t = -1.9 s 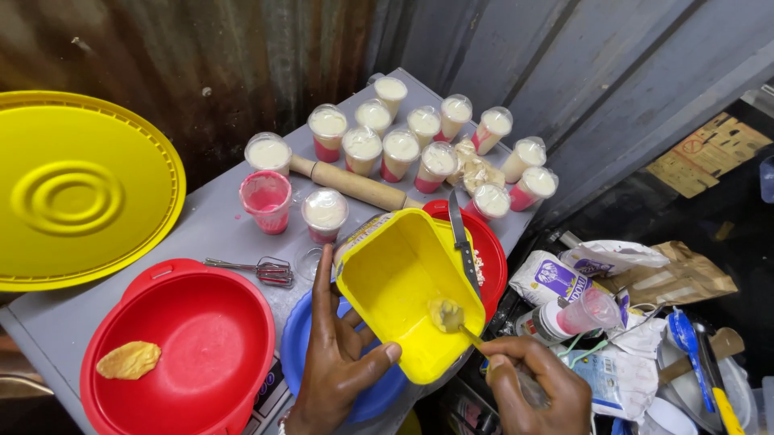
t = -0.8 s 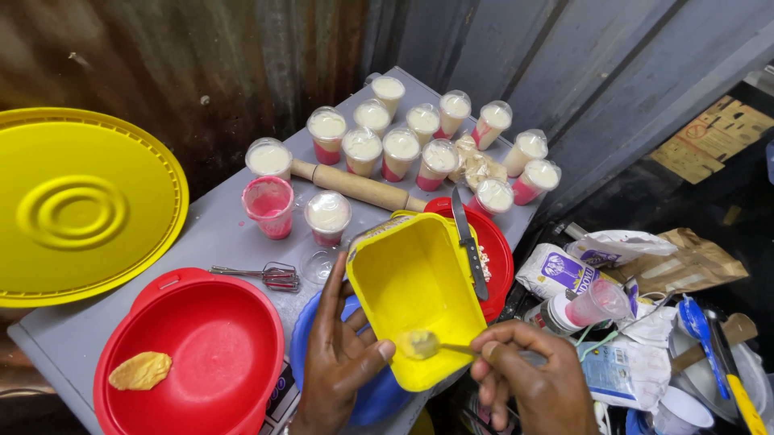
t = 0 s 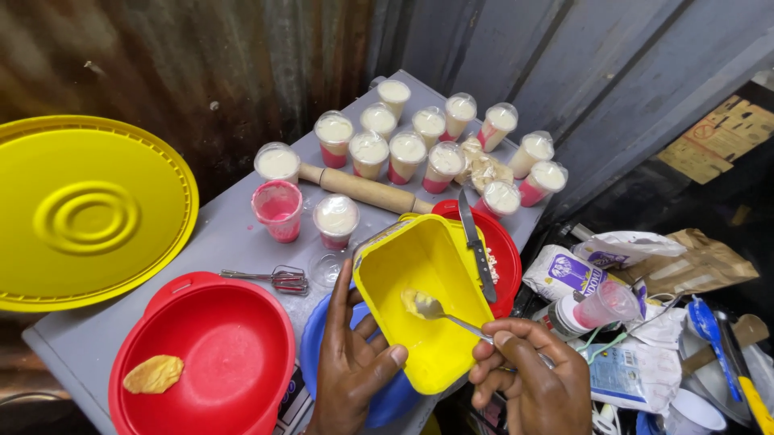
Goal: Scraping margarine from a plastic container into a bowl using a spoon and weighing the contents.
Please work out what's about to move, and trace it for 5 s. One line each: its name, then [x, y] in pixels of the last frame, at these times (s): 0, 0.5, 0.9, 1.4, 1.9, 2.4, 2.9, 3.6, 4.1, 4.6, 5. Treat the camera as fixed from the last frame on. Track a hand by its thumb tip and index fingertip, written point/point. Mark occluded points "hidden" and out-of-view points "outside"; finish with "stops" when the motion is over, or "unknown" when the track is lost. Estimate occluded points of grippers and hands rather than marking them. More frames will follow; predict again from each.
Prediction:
empty yellow margarine tub: [422, 301] [419, 300] [418, 297] [420, 301] [414, 310] [420, 263] [463, 224] [463, 232] stops
metal spoon: [466, 325] [462, 316] [451, 317] [442, 298] [423, 318] [525, 334] [544, 357] [383, 334] [247, 324] [257, 333] [293, 333]
red mixing bowl with margarine: [203, 359] [203, 359] [203, 359] [203, 359] [203, 359] [203, 359] [203, 359] [203, 359] [220, 359] stops
left hand: [400, 345]/[349, 262] [401, 349]/[346, 264] [404, 344]/[337, 264] [407, 353]/[344, 267] [393, 349]/[347, 272] [393, 278]/[373, 264] [437, 218]/[416, 190] outside [202, 433]/outside [183, 433]/outside [169, 428]/outside
right hand: [498, 332]/[484, 330] [489, 327]/[476, 323] [467, 354]/[464, 322] [462, 328]/[455, 301] [447, 337]/[433, 321] [543, 380]/[529, 352] [560, 406]/[548, 384] [415, 374]/[406, 360] [315, 364]/[296, 348] [310, 354]/[299, 353] [330, 362]/[318, 367]

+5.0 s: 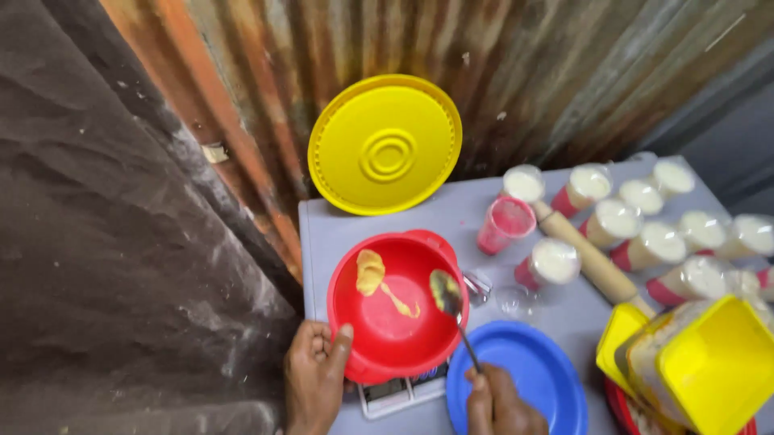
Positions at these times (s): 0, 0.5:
metal spoon: [461, 330] [551, 390]
left hand: [342, 329]/[334, 343] [337, 318]/[323, 315]
right hand: [479, 379]/[464, 374] outside

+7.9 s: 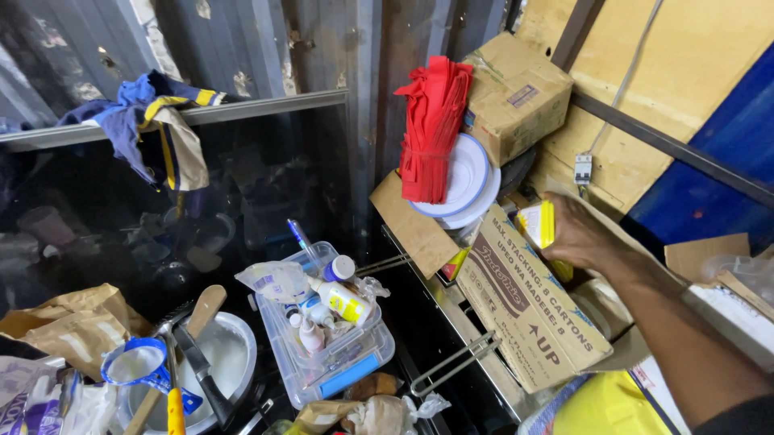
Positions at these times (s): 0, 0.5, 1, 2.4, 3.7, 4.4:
full Prestige margarine tub: [533, 225] [452, 252] [370, 280] outside outside outside
yellow rectangular lid of the full tub: [548, 224] [465, 258] [382, 292] outside outside outside

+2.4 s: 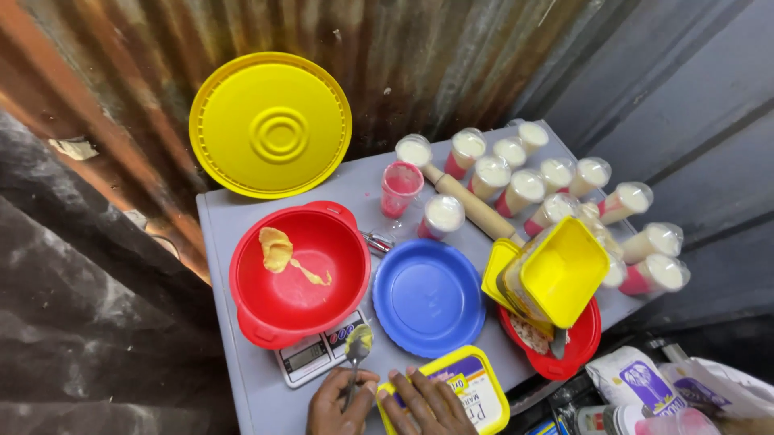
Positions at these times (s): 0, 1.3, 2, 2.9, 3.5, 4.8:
metal spoon: [354, 370] outside outside outside outside [320, 390]
full Prestige margarine tub: [445, 399] [446, 426] [436, 407] [449, 409] [439, 410] outside
yellow rectangular lid of the full tub: [445, 394] [434, 392] [438, 394] [440, 387] [433, 390] [386, 332]
left hand: [371, 385]/[376, 380] outside outside outside/[420, 431] outside [366, 412]/[348, 398]
right hand: [390, 413]/[383, 392] outside/[438, 405] outside/[446, 394] [466, 415]/[488, 368] [471, 410]/[490, 375] outside/[459, 418]

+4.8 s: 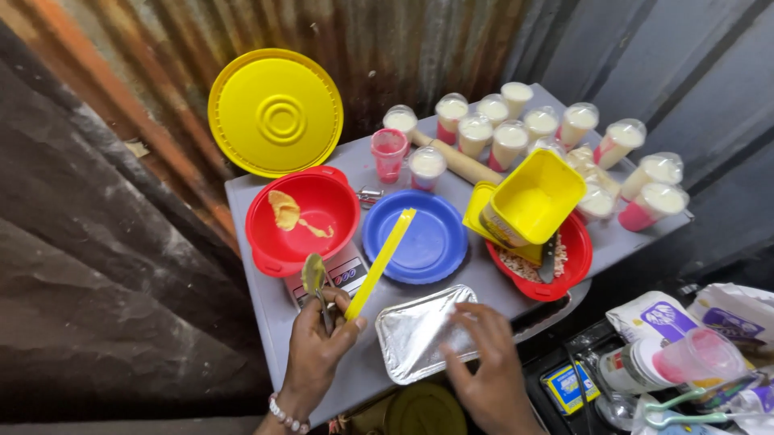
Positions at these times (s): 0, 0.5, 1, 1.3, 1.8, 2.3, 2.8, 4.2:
metal spoon: [322, 302] [319, 272] [353, 254] [382, 251] [421, 293] [528, 332] [521, 327] [526, 320]
full Prestige margarine tub: [429, 338] [434, 336] [431, 337] [432, 335] [460, 327] [433, 329] [432, 335] [435, 339]
yellow rectangular lid of the full tub: [381, 263] [373, 246] [398, 244] [406, 244] stops
left hand: [362, 320]/[346, 309] [364, 286]/[348, 287] [396, 258]/[381, 263] [401, 266]/[406, 263] [431, 294]/[453, 294] [449, 371]/[456, 358] [375, 318]/[383, 313] [374, 330]/[373, 341]
right hand: [443, 345]/[446, 323] [387, 373]/[386, 354] [436, 338]/[436, 331] [455, 335]/[457, 325] [419, 341]/[415, 329] [498, 345]/[494, 337] [492, 335]/[490, 329] [490, 332]/[492, 336]

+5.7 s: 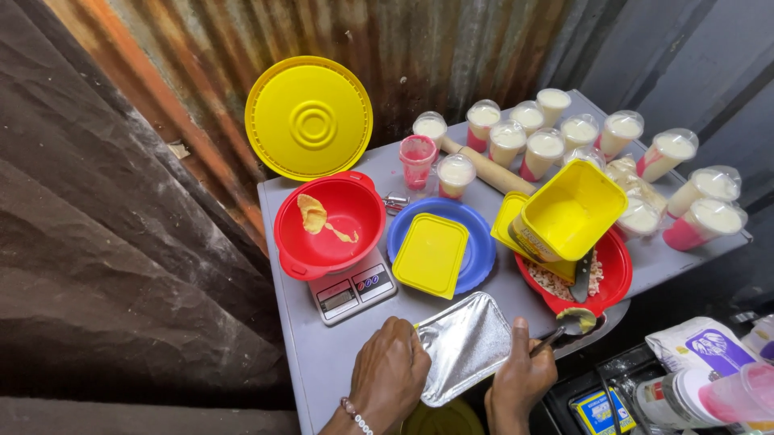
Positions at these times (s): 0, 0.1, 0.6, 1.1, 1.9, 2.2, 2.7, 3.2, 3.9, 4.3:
metal spoon: [553, 337] [552, 338] [551, 334] [539, 322] [583, 363] [590, 374] [482, 366] [455, 344] [439, 381] [447, 384]
full Prestige margarine tub: [461, 350] [460, 350] [463, 349] [437, 348] stops
silver foil seal: [461, 348] [460, 347] [471, 342] [508, 350] [493, 343] [526, 298] stops
left hand: [414, 342]/[410, 351] [412, 342]/[410, 352] [446, 352]/[446, 360] [506, 305]/[509, 310] [507, 310]/[524, 311] [510, 248]/[522, 250] [422, 261]/[428, 254] [440, 409]/[391, 324] [436, 402]/[395, 326] [439, 408]/[396, 330]
right hand: [525, 321]/[519, 353] [525, 321]/[520, 353] [523, 319]/[516, 350] [516, 316]/[502, 346] [557, 361]/[539, 379] [569, 386]/[550, 378] [512, 395]/[500, 369] [486, 383]/[467, 349] [453, 398]/[445, 382] [472, 406]/[460, 390]

